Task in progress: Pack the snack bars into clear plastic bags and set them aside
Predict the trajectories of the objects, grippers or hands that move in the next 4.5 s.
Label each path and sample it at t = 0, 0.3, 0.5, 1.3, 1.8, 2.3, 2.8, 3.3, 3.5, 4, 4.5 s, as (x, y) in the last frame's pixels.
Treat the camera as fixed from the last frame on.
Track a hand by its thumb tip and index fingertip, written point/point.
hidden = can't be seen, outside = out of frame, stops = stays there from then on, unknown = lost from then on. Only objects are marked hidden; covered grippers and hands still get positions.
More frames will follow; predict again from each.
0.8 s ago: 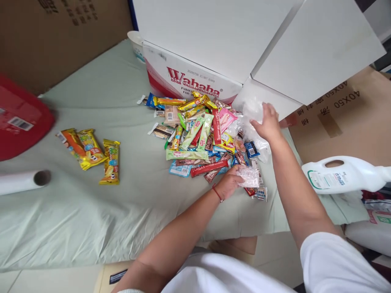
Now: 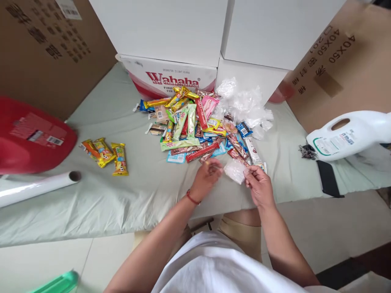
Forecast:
clear plastic sheet: (235, 170) (211, 177) (213, 181) (206, 190) (202, 171) (217, 176) (219, 183) (216, 188) (220, 190) (203, 193) (207, 199)
left hand: (226, 170)/(220, 168) (218, 184)/(215, 186) (220, 189)/(216, 191) (198, 193)/(196, 194) (186, 174)/(181, 178) (196, 188)/(196, 191) (216, 193)/(216, 194) (170, 174)/(165, 179) (175, 175)/(170, 181) (187, 200)/(173, 194) (173, 183)/(170, 190)
right hand: (244, 171)/(245, 170) (218, 187)/(215, 184) (217, 186)/(216, 184) (213, 188)/(205, 185) (229, 197)/(223, 202) (230, 169)/(229, 172) (230, 177)/(225, 178) (252, 178)/(249, 178) (257, 181)/(254, 178) (220, 192)/(218, 196) (235, 177)/(234, 175)

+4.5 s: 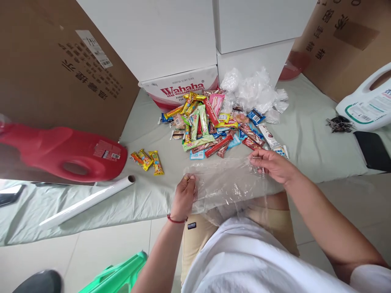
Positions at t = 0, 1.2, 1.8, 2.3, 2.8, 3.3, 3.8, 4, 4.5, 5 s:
clear plastic sheet: (227, 184) (227, 182) (227, 184) (242, 179) (239, 182) (232, 186) stops
long red snack bar: (218, 146) (215, 149) (222, 145) (261, 115) (232, 169) (225, 172) stops
red and brown snack bar: (252, 144) (252, 144) (252, 144) (252, 144) (252, 144) (252, 144) (252, 144) (257, 148) (230, 155) (221, 167)
left hand: (197, 174)/(197, 181) (210, 187)/(208, 173) (208, 187)/(208, 173) (229, 171)/(234, 161) (200, 160)/(207, 157) (196, 176)/(203, 165) (197, 183)/(203, 176) (198, 183)/(200, 173) stops
right hand: (250, 161)/(250, 160) (222, 145)/(218, 144) (230, 143)/(227, 142) (257, 127)/(261, 125) (242, 173)/(238, 169) (234, 170)/(230, 169) (232, 168)/(227, 161) (255, 154)/(258, 146) (235, 160)/(226, 154) (252, 136)/(255, 133)

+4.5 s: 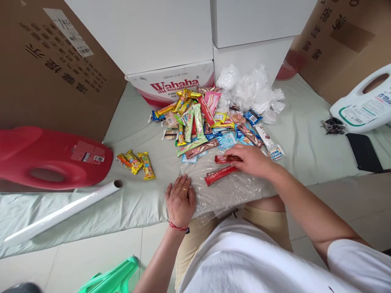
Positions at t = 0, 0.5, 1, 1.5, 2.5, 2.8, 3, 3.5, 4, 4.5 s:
red and brown snack bar: (227, 159) (217, 169) (217, 169) (217, 169) (217, 169) hidden hidden hidden hidden hidden
red and brown snack bar: (250, 135) (244, 130) (216, 163) stops
long red snack bar: (206, 112) (206, 112) (206, 112) (206, 112) (219, 146) (219, 169) (224, 170) stops
left hand: (190, 187)/(192, 176) (189, 187)/(192, 176) (190, 187)/(192, 177) (189, 187)/(192, 177) (189, 187)/(193, 177) (187, 188)/(191, 178) (193, 209)/(187, 196) (203, 207)/(210, 193) (202, 220)/(210, 216) (202, 196)/(207, 195)
right hand: (232, 162)/(223, 157) (250, 137)/(252, 133) (229, 162)/(219, 159) (218, 131)/(217, 129) (232, 152)/(225, 145) (233, 167)/(223, 160) (243, 186)/(234, 171) (255, 192)/(247, 191) (266, 198)/(255, 198) (265, 183)/(258, 184)

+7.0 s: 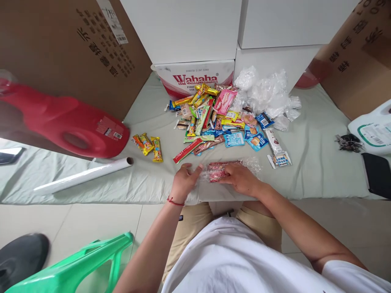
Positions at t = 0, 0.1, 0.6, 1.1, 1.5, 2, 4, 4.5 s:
clear plastic sheet: (221, 172) (221, 172) (231, 171) (233, 170) (224, 168) (222, 167) (308, 91) (304, 85)
long red snack bar: (218, 175) (218, 175) (233, 174) (233, 174) (226, 172) (223, 170) (308, 91) (304, 85)
long red snack bar: (219, 168) (218, 168) (232, 167) (232, 166) (224, 165) (223, 165) hidden hidden
right hand: (224, 180)/(214, 183) (223, 180)/(214, 183) (246, 166)/(237, 165) (249, 166)/(252, 164) (238, 163)/(236, 166) (229, 178)/(224, 166) (323, 75)/(316, 78) (322, 103)/(326, 95)

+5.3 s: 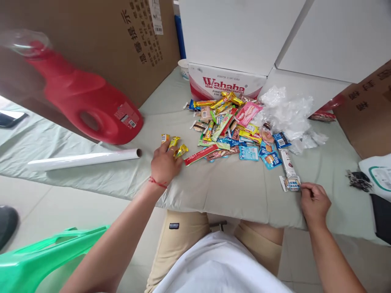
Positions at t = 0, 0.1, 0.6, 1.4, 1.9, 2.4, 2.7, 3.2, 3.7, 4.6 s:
yellow snack pack: (181, 151) (189, 149) (226, 166) (224, 170) stops
yellow snack pack: (173, 143) (181, 138) (227, 141) stops
orange and yellow snack pack: (165, 139) (170, 132) (214, 143) (225, 154) stops
clear plastic sheet: hidden hidden hidden (277, 175) (235, 196) (229, 189) (231, 190) (235, 197) (235, 188) (244, 188)
small crumpled plastic wad: hidden hidden hidden (305, 162) (298, 165) (281, 155) (271, 149) stops
left hand: (181, 156)/(180, 148) (190, 155)/(189, 146) (216, 172)/(222, 160) (237, 187)/(236, 189) (234, 190)/(227, 195) (227, 188)/(219, 185) (229, 189)/(224, 188) (230, 196)/(221, 188) (221, 187)/(215, 187) (254, 208)/(244, 201)
right hand: (306, 189)/(300, 187) (304, 189)/(298, 187) (315, 179)/(310, 176) (286, 173)/(285, 178) (299, 165)/(303, 161) unknown

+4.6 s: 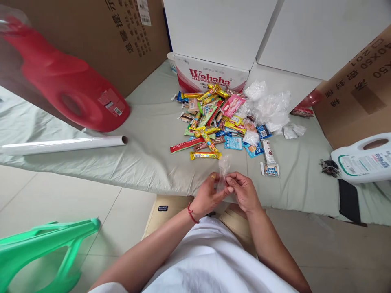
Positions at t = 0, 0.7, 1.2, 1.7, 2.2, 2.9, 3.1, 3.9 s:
clear plastic sheet: (223, 171) (222, 177) (224, 180) (207, 176) (201, 174) (222, 184) (216, 179) (219, 183)
left hand: (230, 186)/(223, 183) (202, 170)/(197, 169) (205, 164)/(204, 170) (166, 157)/(160, 158) (224, 196)/(227, 195) (193, 146)/(195, 152) (192, 147)/(195, 152) (195, 167)/(182, 160)
right hand: (227, 177)/(226, 179) (239, 178)/(240, 178) (244, 180)/(245, 180) (246, 178)/(247, 179) (239, 180)/(241, 181) (257, 146)/(257, 147) (245, 170)/(239, 163) (243, 166)/(245, 160)

